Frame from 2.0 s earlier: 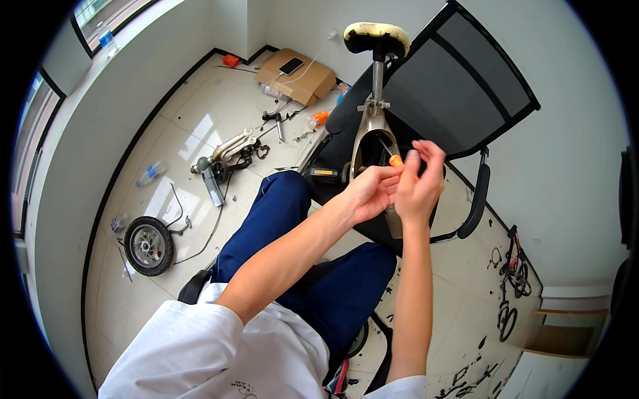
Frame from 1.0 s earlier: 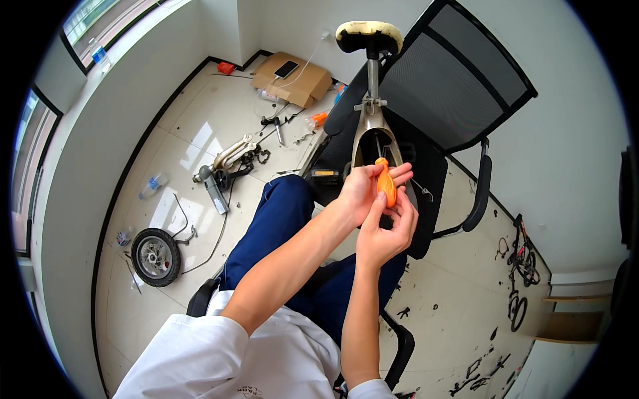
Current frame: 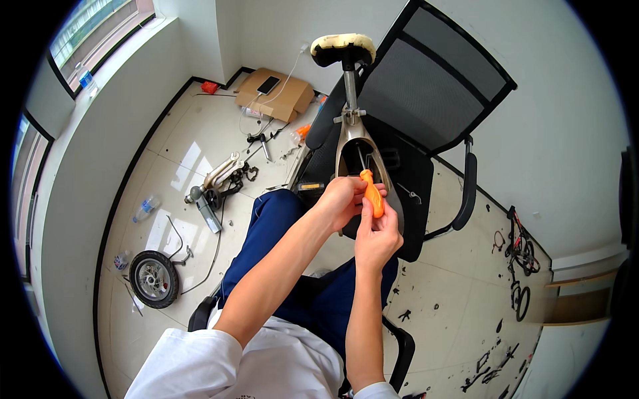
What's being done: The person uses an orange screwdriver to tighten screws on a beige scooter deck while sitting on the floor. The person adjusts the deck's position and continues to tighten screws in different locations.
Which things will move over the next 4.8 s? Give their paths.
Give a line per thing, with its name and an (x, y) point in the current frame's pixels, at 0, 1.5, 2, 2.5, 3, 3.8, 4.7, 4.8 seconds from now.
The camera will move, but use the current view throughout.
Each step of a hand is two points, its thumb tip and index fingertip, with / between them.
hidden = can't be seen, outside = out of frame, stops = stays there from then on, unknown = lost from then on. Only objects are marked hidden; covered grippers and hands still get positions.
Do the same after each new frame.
left hand: (365, 181)/(373, 178) (359, 175)/(362, 176) (362, 174)/(358, 172) (361, 178)/(355, 171) (362, 180)/(355, 173) (362, 179)/(356, 171) (365, 174)/(364, 174) (362, 170)/(365, 174)
right hand: (367, 204)/(380, 196) (357, 201)/(354, 216) (352, 205)/(367, 198) (349, 208)/(365, 201) (350, 210)/(365, 202) (352, 209)/(365, 203) (356, 205)/(371, 195) (353, 204)/(365, 198)

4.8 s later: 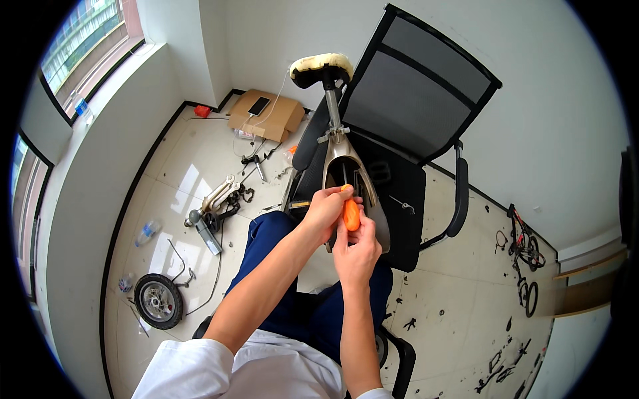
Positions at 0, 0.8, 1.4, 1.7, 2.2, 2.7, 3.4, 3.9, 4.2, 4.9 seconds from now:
orange-handled screwdriver: (348, 199) (356, 264) (347, 228) (347, 230) (356, 231) stops
left hand: (350, 188)/(354, 191) (356, 268)/(354, 258) (346, 231)/(355, 236) (347, 233)/(355, 236) (357, 231)/(355, 226) (351, 239)/(350, 231) (351, 236)/(352, 229) (352, 235)/(352, 230) (352, 236)/(351, 230) (353, 217)/(355, 225)
right hand: (342, 222)/(354, 215) (347, 282)/(357, 272) (343, 241)/(349, 234) (344, 244)/(349, 236) (355, 249)/(355, 241) (350, 254)/(353, 243) (353, 250)/(353, 242) (352, 251)/(354, 242) (353, 252)/(353, 242) (355, 238)/(344, 233)

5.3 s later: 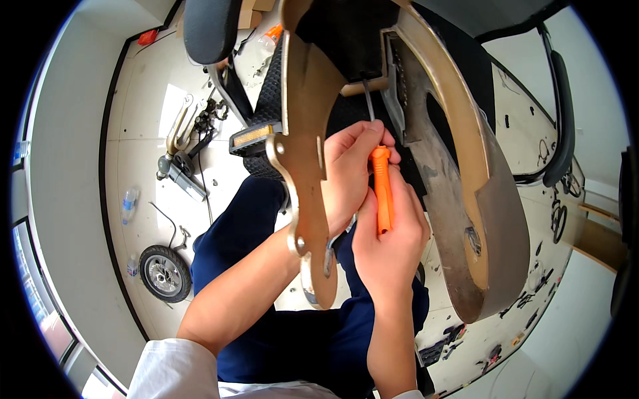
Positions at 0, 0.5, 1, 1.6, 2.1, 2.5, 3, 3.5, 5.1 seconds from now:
orange-handled screwdriver: (380, 162) (382, 166) (375, 171) (383, 166) (393, 163) (385, 166) (381, 189) (379, 172) (384, 167)
left hand: (375, 122)/(390, 143) (378, 123)/(399, 139) (367, 118)/(386, 126) (377, 114)/(378, 127) (378, 110)/(392, 123) (371, 117)/(387, 135) (381, 115)/(379, 119) (366, 113)/(385, 115) (380, 116)/(394, 125)
right hand: (374, 190)/(386, 164) (378, 226)/(383, 211) (395, 218)/(367, 204) (365, 222)/(390, 197) (378, 219)/(408, 197) (404, 221)/(379, 204) (363, 227)/(366, 226) (390, 218)/(364, 206) (415, 208)/(375, 233)

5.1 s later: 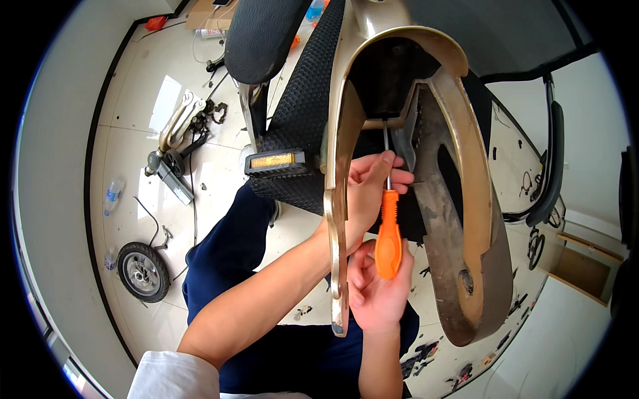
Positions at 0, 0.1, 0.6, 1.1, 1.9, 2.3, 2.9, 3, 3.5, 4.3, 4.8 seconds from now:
orange-handled screwdriver: (389, 201) (384, 200) (389, 200) (388, 200) (385, 191) (379, 188) (379, 184) (378, 184) (385, 196) (378, 201) (378, 198)
left hand: (393, 153)/(402, 162) (393, 155)/(396, 162) (393, 158)/(400, 168) (391, 152)/(405, 167) (364, 141)/(373, 155) (370, 138)/(382, 158) (401, 182)/(388, 188) (402, 182)/(394, 187) (394, 172)/(385, 179) (387, 172)/(399, 175) (384, 168)/(395, 161)
right hand: (413, 241)/(376, 262) (399, 244)/(366, 242) (399, 236)/(379, 234) (405, 236)/(367, 244) (367, 225)/(378, 213) (386, 217)/(357, 221) (356, 220)/(385, 199) (355, 222)/(385, 200) (359, 244)/(382, 222) (350, 232)/(374, 224) (379, 226)/(381, 213)

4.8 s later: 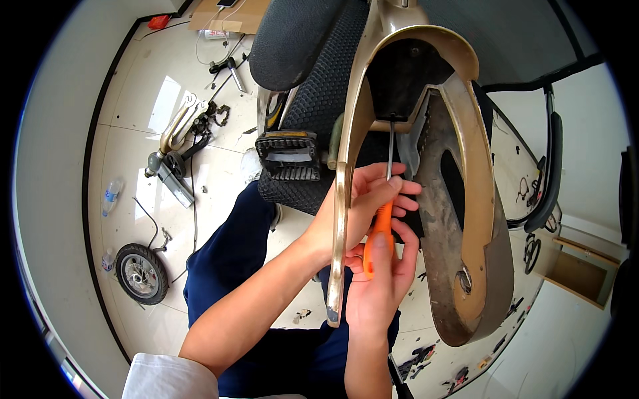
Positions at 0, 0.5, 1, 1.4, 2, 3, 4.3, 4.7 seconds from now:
orange-handled screwdriver: (385, 205) (388, 200) (396, 200) (389, 197) hidden (385, 197) (445, 193) (449, 193)
left hand: (393, 176)/(402, 169) (394, 163)/(398, 170) (395, 155)/(406, 167) (389, 161)/(389, 164) (359, 179)/(361, 182) (373, 179)/(379, 186) (400, 189)/(399, 178) (392, 186)/(395, 178)
right hand: (387, 233)/(388, 220) (402, 233)/(378, 219) (412, 238)/(373, 231) (376, 237)/(360, 226) (361, 220)/(333, 185) (401, 234)/(399, 227) (478, 201)/(470, 198) (482, 202)/(475, 197)

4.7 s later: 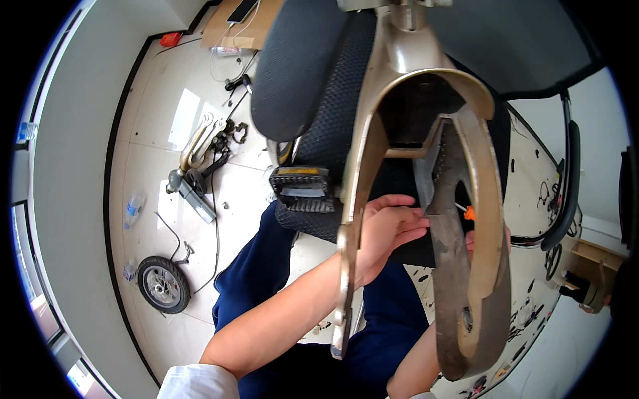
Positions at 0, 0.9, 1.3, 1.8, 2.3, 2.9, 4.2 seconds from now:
orange-handled screwdriver: (469, 212) (466, 207) (474, 213) (466, 208) (459, 208) (450, 201) (449, 201)
left hand: (412, 212)/(415, 202) (324, 183)/(328, 169) (367, 197)/(380, 178) (340, 161)/(349, 170) unknown
right hand: (501, 221)/(494, 216) (502, 220)/(489, 217) (498, 213)/(485, 210) (491, 212)/(485, 209) (472, 207)/(482, 207) (454, 208)/(470, 205) (457, 204)/(468, 202)

